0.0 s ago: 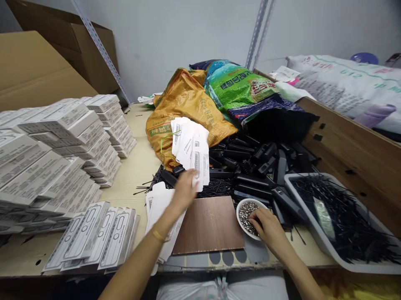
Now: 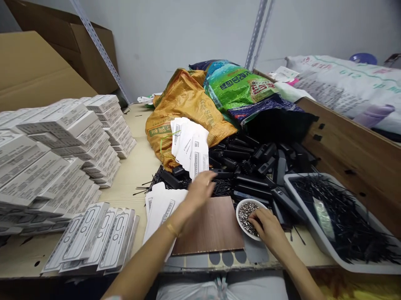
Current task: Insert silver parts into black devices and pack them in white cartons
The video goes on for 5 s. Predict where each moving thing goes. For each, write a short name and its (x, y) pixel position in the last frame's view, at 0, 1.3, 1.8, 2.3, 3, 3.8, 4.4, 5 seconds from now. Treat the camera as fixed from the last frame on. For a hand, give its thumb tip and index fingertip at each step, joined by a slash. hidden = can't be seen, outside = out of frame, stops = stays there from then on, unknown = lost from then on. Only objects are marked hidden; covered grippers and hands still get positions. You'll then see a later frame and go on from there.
white printed carton: (167, 217) (167, 217) (167, 217) (167, 217) (171, 217) (193, 237) (198, 241) (197, 241)
black oblong device: hidden (207, 198) (204, 199) (206, 197) (214, 205) (214, 205) hidden hidden
left hand: (212, 182)/(217, 175) (205, 193)/(206, 190) (206, 193)/(205, 189) (207, 194)/(204, 188) (173, 224)/(169, 205) (199, 211)/(192, 195) (206, 215)/(186, 193) (196, 201)/(184, 186)
right hand: (250, 218)/(251, 223) (230, 208)/(226, 208) (229, 208)/(225, 210) (227, 208)/(225, 212) (190, 211)/(188, 206) (202, 199)/(200, 199) (206, 196)/(204, 203) (211, 201)/(209, 193)

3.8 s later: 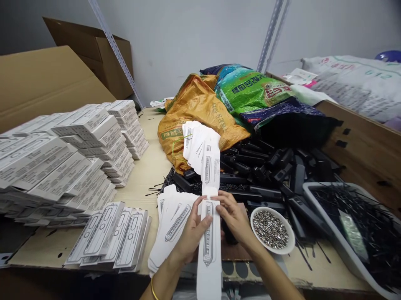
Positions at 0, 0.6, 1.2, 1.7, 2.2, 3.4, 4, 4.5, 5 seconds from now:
white printed carton: (209, 242) (214, 248) (214, 248) (194, 219) (206, 240) (228, 224) (222, 224) (224, 218) (171, 219)
black oblong device: (229, 235) hidden hidden (224, 212) (223, 221) (227, 220) hidden hidden hidden
left hand: (213, 215)/(205, 199) (221, 220)/(199, 196) (210, 205)/(197, 189) (205, 216)/(196, 201) (220, 249)/(220, 218) (232, 228)/(231, 211) (236, 226)/(219, 197) (232, 221)/(220, 197) (183, 218)/(169, 205)
right hand: (216, 204)/(214, 203) (220, 200)/(217, 208) (226, 206)/(223, 197) (231, 224)/(225, 207) (223, 202)/(215, 207) (231, 203)/(230, 199) (223, 230)/(221, 212) (227, 214)/(222, 207) (241, 216)/(236, 203)

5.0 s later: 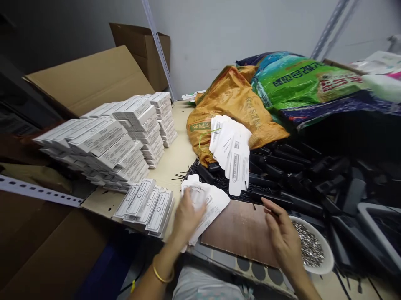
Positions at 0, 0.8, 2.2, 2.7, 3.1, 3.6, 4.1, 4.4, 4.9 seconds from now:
white printed carton: (196, 200) (130, 191) stops
black oblong device: hidden hidden (245, 197) (246, 198) (248, 199) (248, 198) (250, 198) (250, 198) (255, 196)
left hand: (205, 203)/(193, 190) (151, 189)/(131, 177) (239, 195)/(240, 194) (237, 197)/(239, 195) (239, 196)/(242, 195) (239, 197)/(242, 195) (238, 196)/(241, 195) (240, 198)/(240, 194) (253, 207)/(247, 199)
right hand: (266, 215)/(262, 202) (307, 230)/(302, 228) (263, 216)/(262, 217) (262, 219)/(259, 220) (265, 220)/(262, 221) (265, 219)/(263, 221) (265, 221)/(263, 223) (270, 225)/(261, 220) (293, 225)/(288, 224)

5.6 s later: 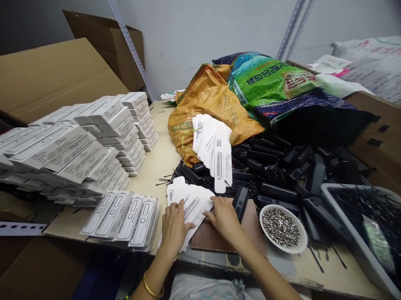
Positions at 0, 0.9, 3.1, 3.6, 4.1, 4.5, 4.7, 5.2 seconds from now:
white printed carton: (192, 211) (247, 259) (220, 218) (228, 215) (225, 211) (228, 209) (228, 209) (227, 218)
black oblong device: (239, 204) (239, 204) (239, 204) (289, 186) (224, 209) (228, 206) (228, 206) hidden
thin black stick: hidden hidden hidden hidden hidden (247, 190) (233, 200) hidden
left hand: (193, 222)/(189, 201) (250, 229)/(240, 208) (224, 227)/(217, 200) (231, 223)/(223, 197) (232, 217)/(217, 194) (237, 215)/(221, 190) (236, 217)/(224, 192) (240, 228)/(220, 197)
right hand: (209, 210)/(210, 206) (248, 214)/(245, 218) (252, 218)/(240, 213) (281, 182)/(297, 174) (230, 185)/(229, 187) (253, 186)/(257, 174) (239, 203)/(236, 197) (232, 218)/(227, 213)

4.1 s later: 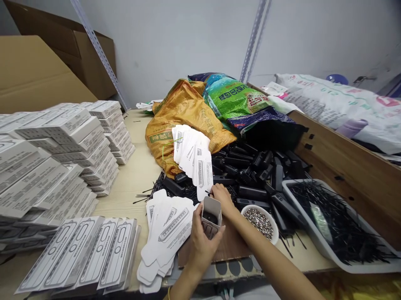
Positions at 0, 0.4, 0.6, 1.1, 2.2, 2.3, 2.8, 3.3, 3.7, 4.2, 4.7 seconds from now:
white printed carton: (211, 220) (215, 217) (215, 217) (216, 226) (98, 248) stops
black oblong device: hidden hidden hidden hidden hidden hidden hidden hidden hidden (222, 154) (220, 209)
thin black stick: hidden (230, 196) (218, 208) hidden hidden hidden hidden hidden hidden hidden hidden
left hand: (218, 225)/(203, 204) (223, 222)/(206, 199) (222, 224)/(209, 201) (227, 235)/(206, 207) (206, 190)/(206, 185) (211, 186)/(207, 177) (194, 222)/(189, 201) (206, 201)/(202, 190) (224, 165)/(226, 157) (225, 159)/(224, 151) (225, 220)/(227, 214)
right hand: (213, 192)/(213, 194) (234, 191)/(236, 179) (224, 210)/(221, 204) (219, 226)/(214, 222) (258, 221)/(257, 222) (258, 221)/(257, 223) (258, 219)/(257, 222) (257, 219)/(256, 222) (257, 217)/(256, 221) (261, 217)/(258, 219) (245, 212)/(244, 214)

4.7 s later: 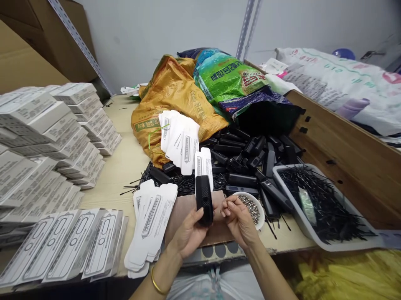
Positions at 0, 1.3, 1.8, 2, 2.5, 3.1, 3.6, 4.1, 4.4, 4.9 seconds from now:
white printed carton: (204, 167) (204, 167) (198, 173) (197, 165) (192, 245) (194, 252) (192, 256) (191, 264) (200, 240) (183, 216)
black oblong device: (204, 200) (207, 219) (202, 198) (202, 198) (202, 198) (202, 198) (202, 198) (202, 198) (202, 198) (224, 190)
small silver pin: (224, 204) (228, 216) hidden hidden hidden hidden hidden hidden hidden hidden
left hand: (207, 211)/(211, 204) (211, 222)/(211, 208) (200, 206)/(199, 194) (189, 193)/(183, 179) (209, 231)/(213, 227) (207, 218)/(203, 204) (205, 214)/(192, 198) (208, 222)/(187, 199) (209, 245)/(201, 212) (197, 225)/(189, 201)
right hand: (227, 202)/(228, 203) (233, 217)/(233, 212) (203, 174)/(207, 164) (201, 167)/(203, 164) (205, 204)/(210, 208) (207, 205)/(208, 208) (209, 207)/(207, 205) (209, 212)/(204, 213) (218, 198)/(213, 199) (222, 194)/(225, 182)

